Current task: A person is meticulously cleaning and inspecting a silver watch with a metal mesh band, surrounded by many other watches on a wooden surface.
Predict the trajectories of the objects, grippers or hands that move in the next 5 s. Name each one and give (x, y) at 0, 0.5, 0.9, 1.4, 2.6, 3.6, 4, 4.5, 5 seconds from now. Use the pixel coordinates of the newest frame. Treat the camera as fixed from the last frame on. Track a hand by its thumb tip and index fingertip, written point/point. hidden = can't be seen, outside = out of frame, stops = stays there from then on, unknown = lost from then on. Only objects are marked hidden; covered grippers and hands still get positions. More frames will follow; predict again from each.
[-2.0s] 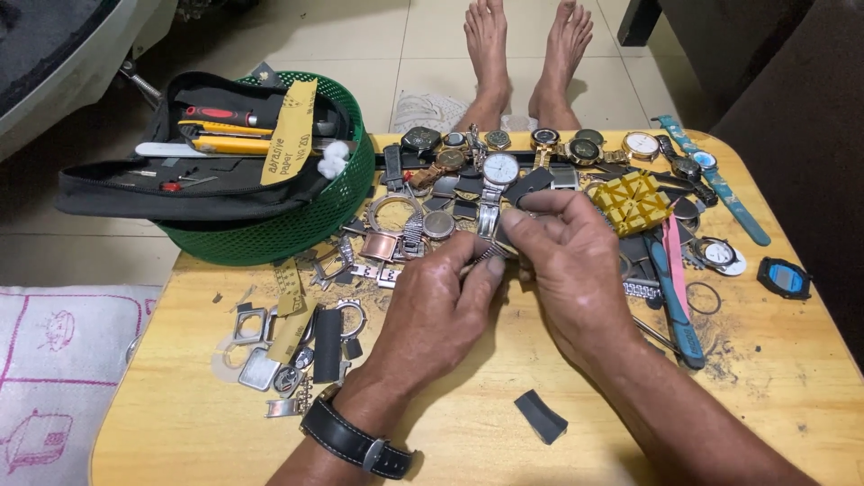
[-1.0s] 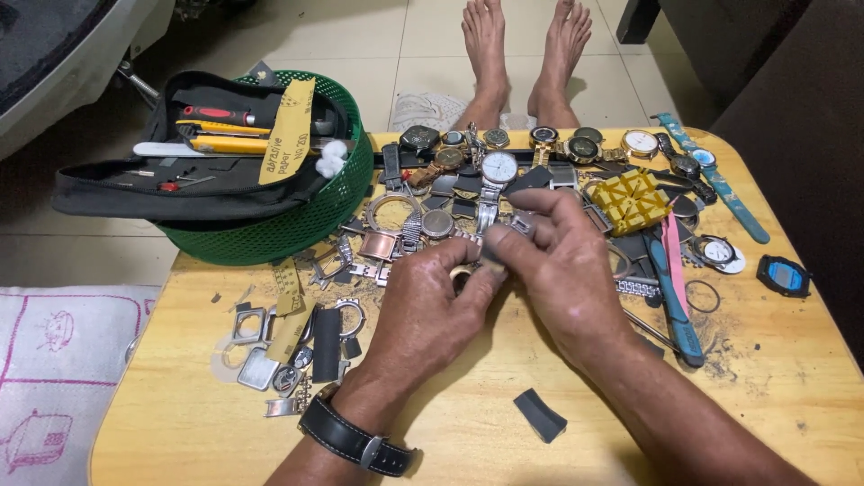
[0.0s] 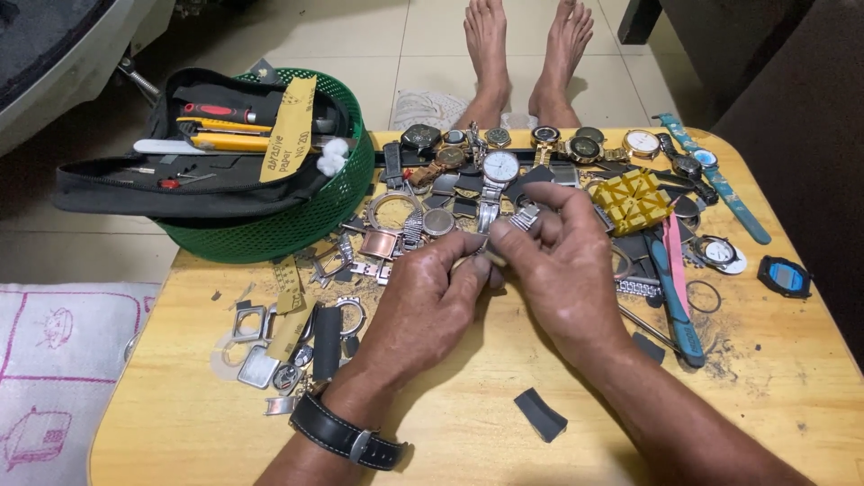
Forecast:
small folded piece of sandpaper: (495, 254) (481, 264) (485, 260) (488, 258) (498, 250) (498, 248) (492, 252) (500, 242) (503, 242)
left hand: (484, 266)/(500, 260) (484, 272)/(497, 253) (493, 271)/(502, 250) (486, 276)/(503, 245) (484, 266)/(497, 241) (492, 276)/(506, 249) (486, 268)/(500, 241) (491, 270)/(504, 246) (492, 267)/(505, 249)
right hand: (500, 235)/(527, 187) (482, 260)/(479, 222) (484, 252)/(479, 232) (489, 247)/(501, 202) (502, 232)/(514, 196) (501, 232)/(518, 195) (495, 239)/(513, 197) (505, 224)/(514, 200) (512, 224)/(527, 195)

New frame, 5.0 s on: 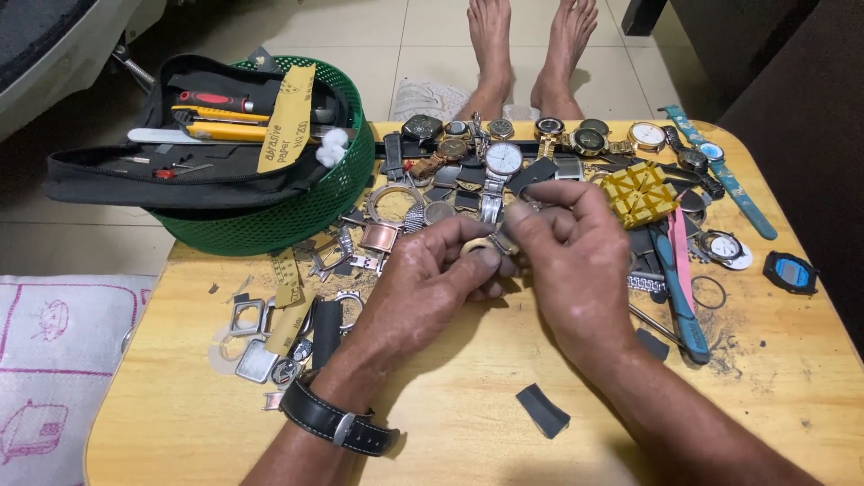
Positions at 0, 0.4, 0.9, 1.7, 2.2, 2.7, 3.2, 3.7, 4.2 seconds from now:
silver watch with metal mesh band: (483, 246) (478, 261) (470, 264) (468, 255) (471, 244) (472, 249) (474, 248) (477, 244) (482, 246)
small folded piece of sandpaper: (506, 238) (509, 239) (502, 251) (507, 239) (502, 236) (494, 252) (501, 249) (506, 248) (512, 238)
left hand: (494, 263)/(508, 245) (500, 277)/(505, 271) (517, 275)/(508, 264) (501, 264)/(501, 252) (484, 252)/(501, 246) (488, 262)/(506, 245) (493, 263)/(509, 239) (493, 259)/(506, 238) (492, 259)/(509, 249)
right hand: (515, 219)/(530, 190) (516, 222)/(524, 201) (510, 232)/(518, 191) (514, 226)/(524, 196) (510, 219)/(508, 208) (493, 236)/(503, 195) (499, 230)/(511, 195) (506, 226)/(517, 191) (514, 220)/(530, 190)

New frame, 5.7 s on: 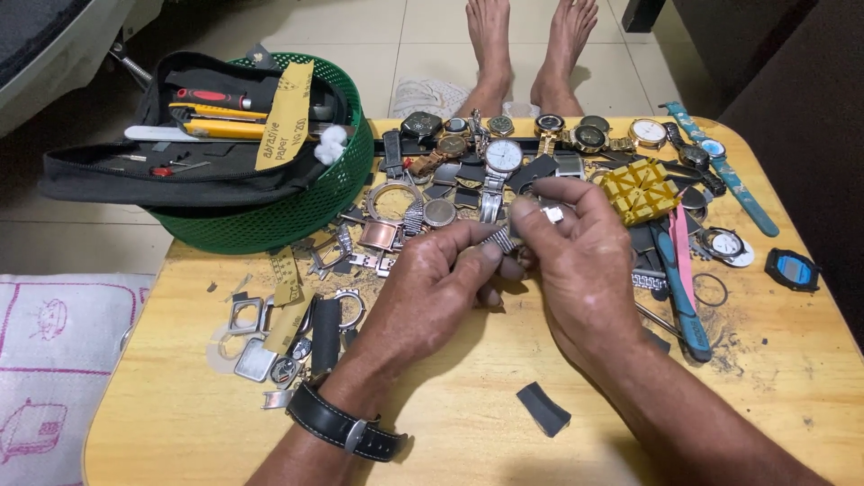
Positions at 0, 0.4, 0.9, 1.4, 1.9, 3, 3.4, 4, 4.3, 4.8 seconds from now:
silver watch with metal mesh band: (494, 243) (476, 251) (495, 249) (479, 246) (481, 249) (480, 250) (474, 252) (472, 253) (474, 252) (494, 236)
small folded piece of sandpaper: (517, 232) (498, 240) (517, 227) (492, 253) (499, 244) (503, 238) (510, 242) (502, 253) (500, 252) (513, 234)
left hand: (491, 253)/(513, 240) (474, 244)/(504, 231) (490, 244)/(511, 241) (492, 271)/(509, 245) (500, 271)/(511, 248) (503, 265)/(512, 252) (500, 262)/(513, 246) (495, 262)/(504, 243) (501, 260)/(511, 243) (490, 245)/(509, 251)
right hand: (518, 216)/(532, 182) (499, 224)/(526, 176) (522, 208)/(543, 176) (492, 241)/(517, 179) (504, 227)/(517, 190) (508, 220)/(516, 194) (514, 222)/(522, 186) (504, 234)/(516, 184) (501, 235)/(521, 183) (520, 215)/(537, 177)

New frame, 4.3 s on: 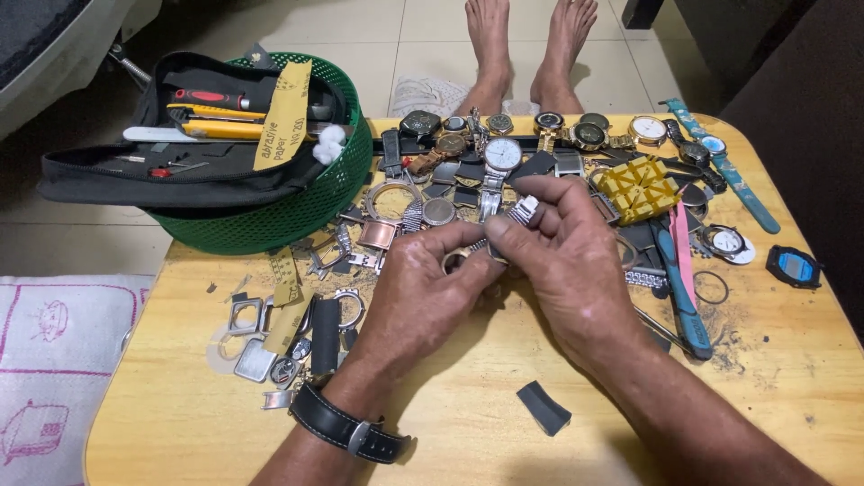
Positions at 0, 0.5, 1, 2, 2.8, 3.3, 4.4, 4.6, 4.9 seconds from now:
silver watch with metal mesh band: (471, 251) (491, 235) (484, 244) (476, 263) (486, 247) (487, 242) (482, 251) (488, 254) (483, 259)
small folded piece of sandpaper: (497, 251) (510, 234) (502, 236) (494, 247) (495, 245) hidden (491, 248) (500, 241) (493, 242)
left hand: (498, 260)/(508, 243) (487, 244)/(506, 251) (472, 251)/(508, 232) (479, 249)/(510, 231) (481, 224)/(502, 257) (480, 222)/(500, 266) (484, 255)/(507, 245) (483, 259)/(508, 245) (477, 262)/(509, 235)
right hand: (498, 234)/(518, 182) (517, 214)/(534, 176) (511, 216)/(522, 211) (498, 229)/(517, 200) (496, 228)/(511, 205) (480, 239)/(501, 202) (497, 226)/(504, 223) (506, 217)/(514, 221) (504, 229)/(508, 222)

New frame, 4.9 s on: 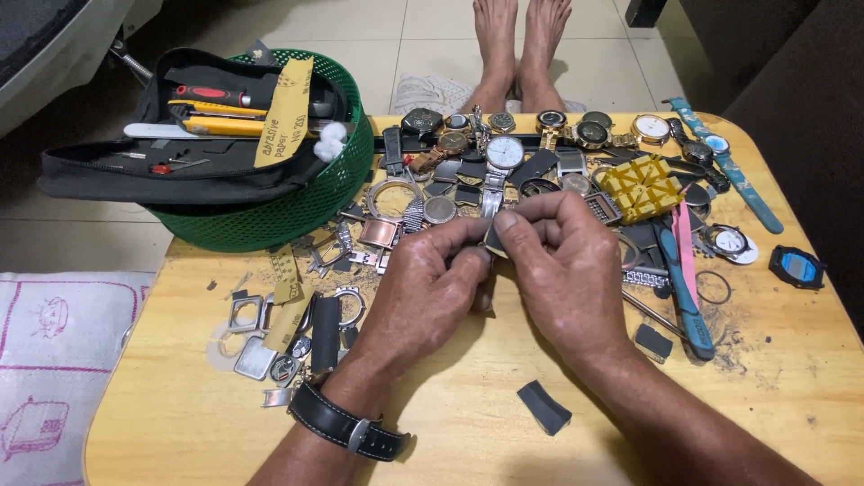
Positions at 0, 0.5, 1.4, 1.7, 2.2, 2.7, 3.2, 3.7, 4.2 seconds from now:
small folded piece of sandpaper: (495, 240) (493, 242) (493, 246) (495, 244) (516, 225) (502, 238) (495, 242) (489, 249) (491, 241)
left hand: (479, 260)/(511, 233) (485, 256)/(514, 244) (489, 257)/(512, 240) (487, 259)/(509, 234) (482, 269)/(509, 237) (471, 240)/(500, 216) (480, 246)/(499, 223) (477, 237)/(488, 245) (474, 233)/(487, 250)
right hand: (506, 227)/(510, 220) (505, 232)/(508, 216) (505, 232)/(510, 225) (510, 231)/(510, 224) (526, 213)/(528, 203) (510, 229)/(509, 210) (500, 232)/(508, 222) (494, 241)/(498, 225) (499, 232)/(507, 222)

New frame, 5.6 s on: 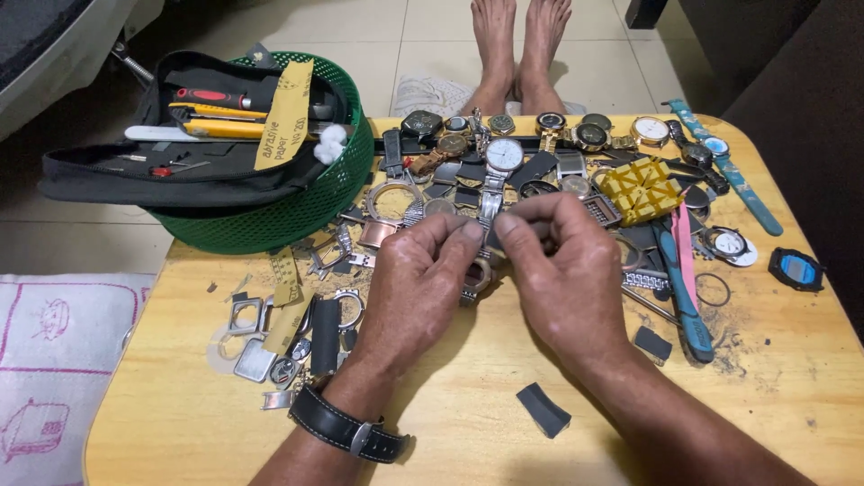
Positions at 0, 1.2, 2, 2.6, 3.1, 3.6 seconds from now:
small folded piece of sandpaper: (495, 239) (487, 240) (484, 247) (482, 250) (497, 233) (485, 248)
left hand: (477, 236)/(487, 247) (477, 245)/(491, 255) (486, 268)/(489, 215) (477, 273)/(467, 180) (479, 274)/(484, 207) (474, 231)/(487, 250)
right hand: (505, 231)/(508, 221) (493, 235)/(497, 226) (492, 237)/(498, 228) (494, 241)/(494, 235) (508, 230)/(513, 206) (493, 237)/(493, 218)

